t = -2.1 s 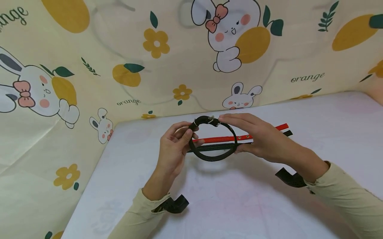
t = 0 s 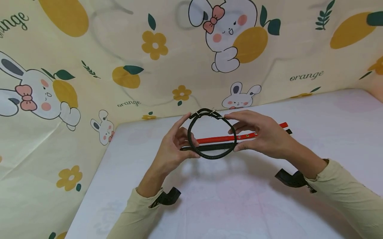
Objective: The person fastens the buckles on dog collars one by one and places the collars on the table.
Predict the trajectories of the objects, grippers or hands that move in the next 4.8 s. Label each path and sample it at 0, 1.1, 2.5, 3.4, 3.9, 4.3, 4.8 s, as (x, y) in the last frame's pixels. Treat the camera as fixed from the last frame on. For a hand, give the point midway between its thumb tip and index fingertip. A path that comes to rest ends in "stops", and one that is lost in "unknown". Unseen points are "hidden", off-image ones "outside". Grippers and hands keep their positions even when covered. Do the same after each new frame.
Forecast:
black dog collar: (212, 134) (203, 160) (208, 169) stops
left hand: (199, 134) (194, 159) (199, 167) (163, 139) (165, 151) (168, 153) (170, 155)
right hand: (233, 134) (221, 158) (227, 166) (294, 125) (294, 134) (292, 136) (290, 138)

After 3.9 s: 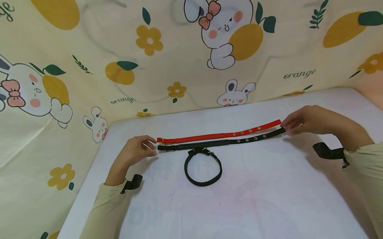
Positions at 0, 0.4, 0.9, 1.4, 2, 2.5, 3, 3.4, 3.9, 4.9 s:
black dog collar: (221, 143) (222, 142) (222, 143) (221, 142) (222, 138) (220, 134) (219, 138) (212, 148) (211, 149) (217, 144)
left hand: (160, 149) (163, 150) (166, 152) (163, 147) (161, 141) (161, 134) (163, 124) (171, 122) (183, 122) (201, 130)
right hand: (288, 131) (286, 133) (283, 135) (281, 128) (283, 112) (282, 103) (274, 98) (262, 102) (249, 107) (223, 129)

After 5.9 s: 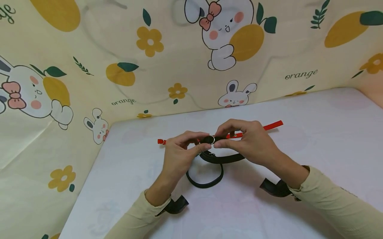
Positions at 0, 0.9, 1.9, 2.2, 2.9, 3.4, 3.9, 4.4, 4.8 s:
black dog collar: (222, 150) (216, 143) (217, 146) (217, 147) (214, 140) (214, 141) (213, 146) stops
left hand: (213, 141) (199, 130) (209, 136) (210, 137) (199, 131) (203, 134) (207, 138) (207, 137) (204, 135)
right hand: (219, 142) (222, 134) (220, 139) (219, 139) (224, 131) (223, 134) (219, 139) (219, 140) (221, 137)

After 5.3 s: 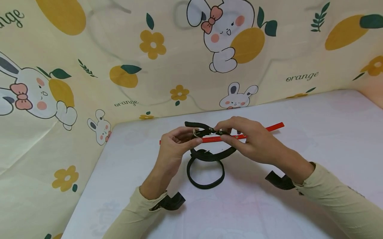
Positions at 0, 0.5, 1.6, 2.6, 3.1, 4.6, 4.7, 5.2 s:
left hand: (203, 136) (210, 140) (210, 138) (209, 137) (205, 134) (207, 135) (207, 135) (199, 130)
right hand: (222, 136) (220, 135) (217, 138) (215, 141) (217, 141) (216, 142) (217, 142) (219, 138)

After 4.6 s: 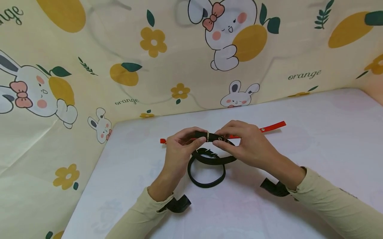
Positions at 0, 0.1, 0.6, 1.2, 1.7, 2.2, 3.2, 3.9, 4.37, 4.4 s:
left hand: (209, 134) (208, 134) (200, 129) (210, 133) (209, 134) (205, 131) (209, 133) (207, 132) (196, 124) (196, 123)
right hand: (218, 141) (218, 141) (220, 137) (219, 138) (218, 141) (218, 140) (221, 132) stops

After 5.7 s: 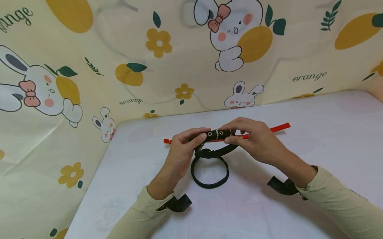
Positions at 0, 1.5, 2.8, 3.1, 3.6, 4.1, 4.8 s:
left hand: (211, 132) (210, 134) (220, 140) (219, 139) (219, 139) (217, 137) (211, 133)

